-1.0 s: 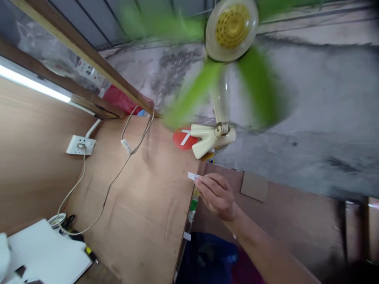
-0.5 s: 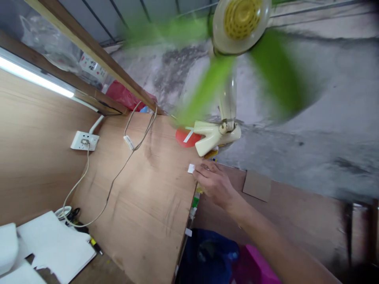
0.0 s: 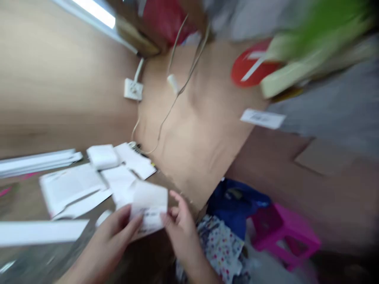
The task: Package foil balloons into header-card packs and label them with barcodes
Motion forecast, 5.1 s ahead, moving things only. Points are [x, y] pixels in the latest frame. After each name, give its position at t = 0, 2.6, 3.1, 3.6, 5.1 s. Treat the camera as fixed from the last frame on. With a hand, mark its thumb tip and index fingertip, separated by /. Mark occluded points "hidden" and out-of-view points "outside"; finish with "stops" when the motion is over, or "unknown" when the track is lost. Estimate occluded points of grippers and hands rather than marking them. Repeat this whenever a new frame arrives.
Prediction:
white barcode label backing strip: [148, 207] hidden [118, 232] [106, 238] hidden
right hand: [160, 219]/[171, 196] [233, 170]/[233, 151] [145, 219]/[151, 207] [126, 249]/[120, 239] [229, 171]/[223, 168]

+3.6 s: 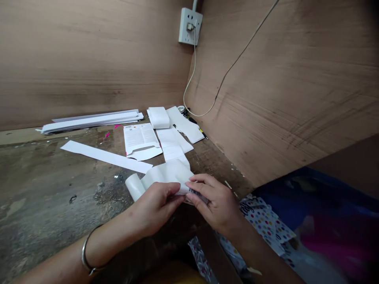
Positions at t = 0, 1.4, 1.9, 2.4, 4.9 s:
white barcode label backing strip: [175, 178] hidden hidden [192, 178] [194, 176]
right hand: [192, 193]/[186, 184] outside/[378, 134] outside [227, 194]/[235, 172] [221, 190]/[231, 169]

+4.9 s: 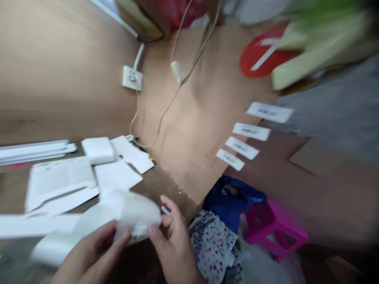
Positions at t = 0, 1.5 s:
white barcode label backing strip: [133, 215] [112, 226]
left hand: [136, 229]/[140, 227] [122, 248]/[111, 267]
right hand: [160, 220]/[169, 196] [130, 239]/[124, 238]

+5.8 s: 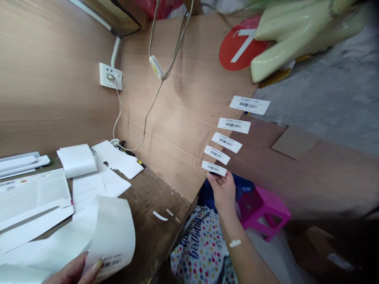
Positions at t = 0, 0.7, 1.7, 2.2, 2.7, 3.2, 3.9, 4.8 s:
white barcode label backing strip: hidden [110, 230] [75, 255] [77, 257] [92, 243] [102, 240] [98, 240] [106, 237]
white barcode sticker: hidden hidden [84, 270] [83, 273] [180, 189] [182, 207] [184, 215] [184, 215]
right hand: [210, 173]/[218, 169] [134, 252]/[145, 218] [92, 269]/[87, 266] [93, 268]/[88, 267] [182, 194]/[181, 193] [184, 211]/[180, 211] [165, 226]/[164, 220] [116, 240]/[128, 211]

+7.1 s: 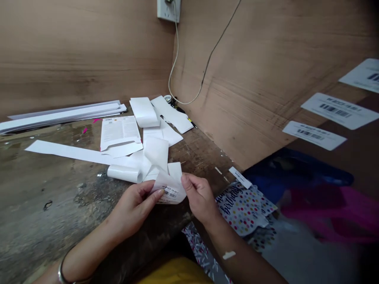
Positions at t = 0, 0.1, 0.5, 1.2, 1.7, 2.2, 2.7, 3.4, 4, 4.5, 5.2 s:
white barcode label backing strip: [166, 181] [167, 181] [166, 177] [165, 170] [168, 169] [160, 166] [155, 174] [165, 182] [167, 181] [164, 179] [162, 181]
white barcode sticker: [175, 171] [183, 180] [191, 168] [228, 179] [226, 186] stops
white barcode sticker: hidden hidden hidden hidden hidden [166, 188] [163, 192] [222, 183] [219, 187] [215, 192] [215, 192]
left hand: [169, 192]/[174, 191] [169, 193]/[175, 191] [167, 192]/[172, 191] [164, 188]/[166, 186] [170, 189]/[171, 186] [164, 191]/[166, 193] [163, 194]/[163, 203] [164, 192]/[166, 189] [167, 190]/[169, 185] [163, 192]/[168, 191] [162, 194]/[168, 197]
right hand: [183, 175]/[171, 177] [187, 176]/[169, 178] [197, 167]/[192, 165] [231, 187]/[225, 178] [180, 178]/[186, 165] [169, 192]/[164, 181] [165, 189]/[160, 186] [227, 190]/[220, 189] [210, 187]/[211, 169] [178, 182]/[179, 170] [175, 181]/[171, 181]

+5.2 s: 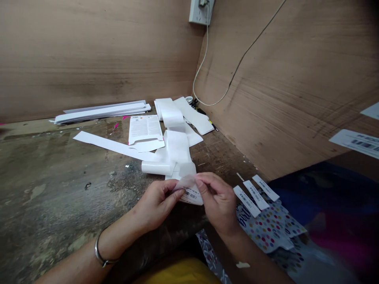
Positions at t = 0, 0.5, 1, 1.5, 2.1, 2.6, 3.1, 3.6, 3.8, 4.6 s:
white barcode label backing strip: [186, 178] [184, 174] [186, 176] [188, 174] [184, 171] [182, 173] [186, 174] [184, 185] [178, 184] [176, 184]
white barcode sticker: [188, 182] [236, 196] [242, 212] stops
white barcode sticker: hidden hidden hidden hidden [184, 186] [227, 190] [224, 216] [227, 220] stops
left hand: [186, 191]/[191, 195] [181, 180]/[183, 177] [185, 184]/[187, 182] [187, 191]/[192, 186] [186, 191]/[190, 198] [181, 181]/[184, 179] [183, 185]/[186, 183] [184, 181]/[182, 186] [180, 173]/[178, 179] [175, 170]/[171, 179]
right hand: [200, 181]/[195, 180] [244, 207]/[240, 205] [247, 208]/[243, 197] [200, 174]/[204, 165] [189, 187]/[185, 186] [235, 201]/[232, 198] [222, 223]/[218, 215] [182, 172]/[181, 172] [180, 170]/[183, 175] [179, 182]/[178, 176]

